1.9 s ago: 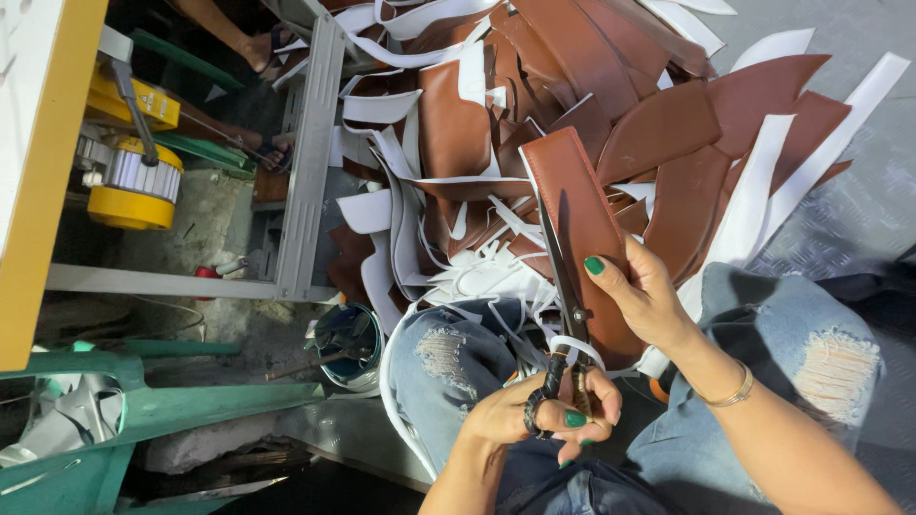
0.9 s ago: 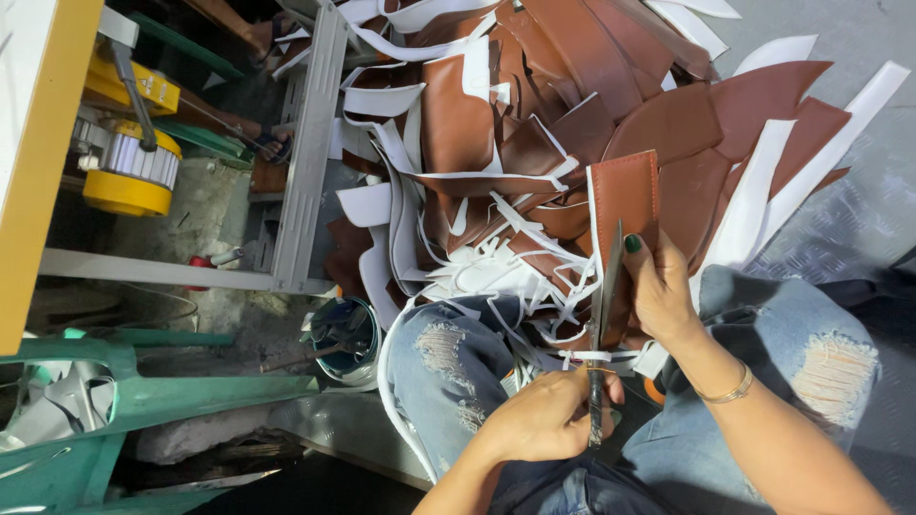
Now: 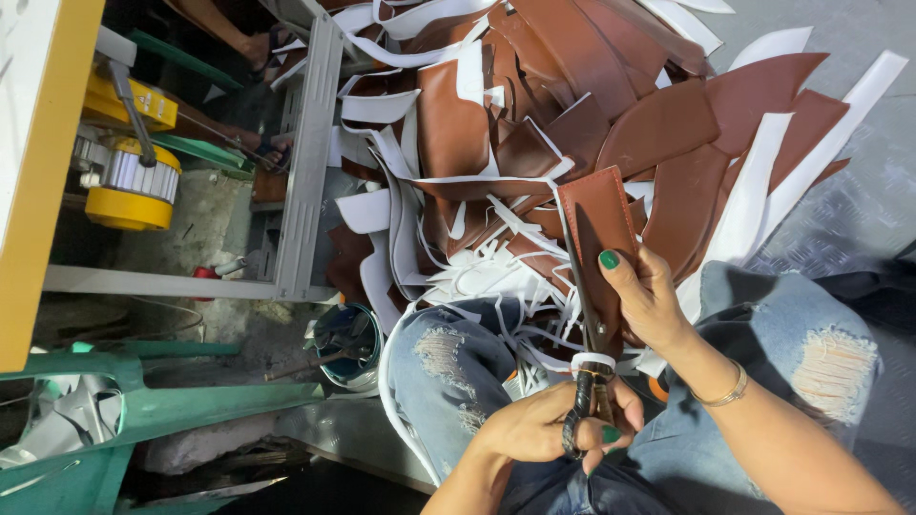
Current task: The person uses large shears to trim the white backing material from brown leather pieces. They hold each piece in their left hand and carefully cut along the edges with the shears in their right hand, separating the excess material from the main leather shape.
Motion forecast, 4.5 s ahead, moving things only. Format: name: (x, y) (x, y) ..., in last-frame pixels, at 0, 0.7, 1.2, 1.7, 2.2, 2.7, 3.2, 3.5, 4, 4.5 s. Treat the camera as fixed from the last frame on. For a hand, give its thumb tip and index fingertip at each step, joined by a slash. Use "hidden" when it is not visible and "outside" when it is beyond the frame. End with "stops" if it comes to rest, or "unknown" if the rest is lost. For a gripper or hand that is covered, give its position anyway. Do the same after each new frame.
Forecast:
large black-handled shears: (595, 335) (571, 322) (555, 310) (541, 308) (533, 305) (532, 303) (526, 298) (442, 241) (461, 263) (466, 270)
stitched brown leather strip: (604, 250) (584, 263) (576, 273) (572, 279) (570, 282) (571, 282) (575, 281) (621, 243) (646, 193) (667, 196)
left hand: (601, 442)/(626, 426) (586, 426)/(614, 413) (575, 419)/(605, 411) (565, 412)/(599, 402) (556, 413)/(591, 396) (559, 404)/(595, 393) (553, 384)/(577, 383) (498, 272)/(508, 280) (497, 275)/(510, 279) (504, 284)/(519, 290)
right hand: (610, 259)/(592, 243) (594, 274)/(579, 282) (585, 284)/(571, 289) (579, 292)/(568, 297) (575, 299)/(559, 299) (576, 298)/(557, 296) (581, 291)/(565, 292) (630, 232)/(616, 226) (676, 37)/outside (519, 204)/(534, 200)

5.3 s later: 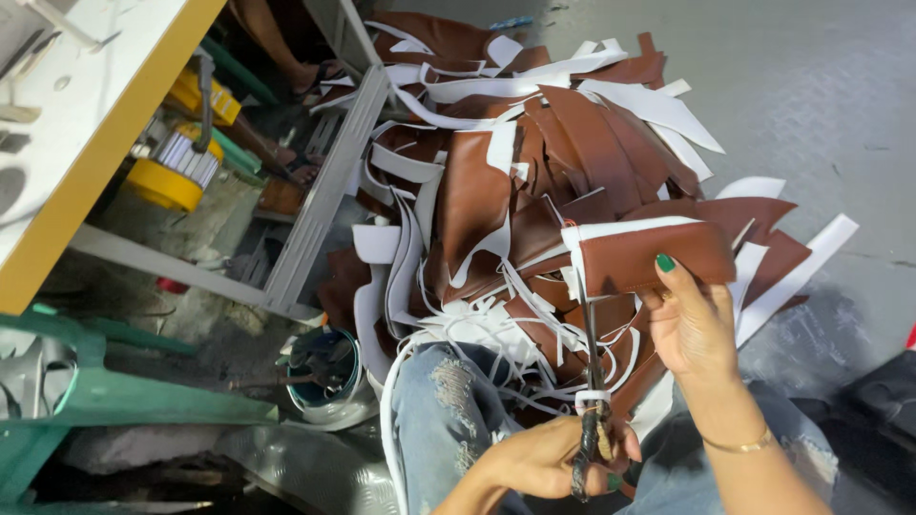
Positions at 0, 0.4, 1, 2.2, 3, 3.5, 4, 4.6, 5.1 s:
large black-handled shears: (594, 375) (600, 367) (599, 371) (569, 357) (599, 439) (595, 436) (593, 432) (598, 438) (612, 429)
brown leather strip with white backing: (651, 255) (661, 261) (663, 262) (648, 269) (693, 270) (684, 279) (679, 280) (691, 276) (689, 287)
left hand: (600, 488)/(618, 460) (587, 472)/(636, 460) (607, 485)/(630, 476) (596, 445)/(616, 448) outside outside outside outside outside
right hand: (665, 266)/(672, 241) (667, 270)/(671, 244) (663, 272)/(668, 247) (640, 286)/(643, 255) (672, 315)/(657, 263) (656, 327)/(639, 283) (652, 328)/(634, 293) (693, 232)/(678, 224) (692, 234)/(677, 226)

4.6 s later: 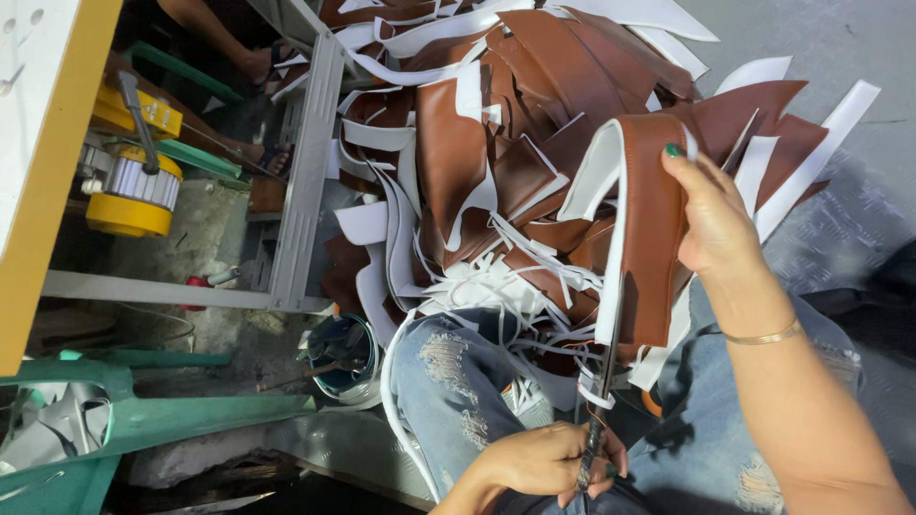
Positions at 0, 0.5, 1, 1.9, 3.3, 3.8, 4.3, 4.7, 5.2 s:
large black-handled shears: (601, 388) (612, 377) (603, 359) (603, 349) (600, 371) (603, 372) (594, 353) stops
brown leather strip with white backing: (648, 207) (640, 223) (619, 235) (613, 244) (623, 238) (622, 244) (609, 257) (606, 268) (606, 267)
left hand: (601, 478)/(611, 483) (606, 488)/(628, 482) (599, 465)/(623, 465) (600, 454)/(627, 456) (593, 476)/(612, 476) (598, 476)/(612, 480) (589, 460)/(613, 461) (585, 458)/(619, 466) (592, 454)/(614, 462)
right hand: (673, 152)/(657, 147) (668, 155)/(653, 150) (635, 177)/(622, 170) (625, 188)/(617, 181) (647, 166)/(637, 159) (645, 168)/(637, 162) (625, 192)/(624, 181) (625, 196)/(613, 190) (619, 199)/(610, 192)

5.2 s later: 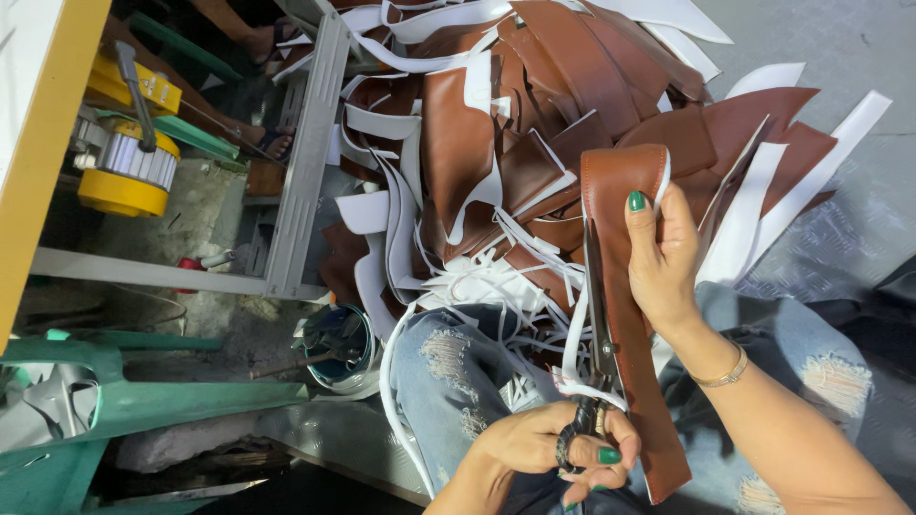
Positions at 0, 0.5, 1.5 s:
large black-handled shears: (601, 351) (582, 328) (602, 378)
brown leather strip with white backing: (617, 269) (602, 275) (633, 216)
left hand: (597, 457)/(618, 465) (578, 436)/(608, 443) (589, 468)/(606, 465)
right hand: (635, 200)/(625, 192) (614, 221)/(605, 206) (645, 184)/(637, 162)

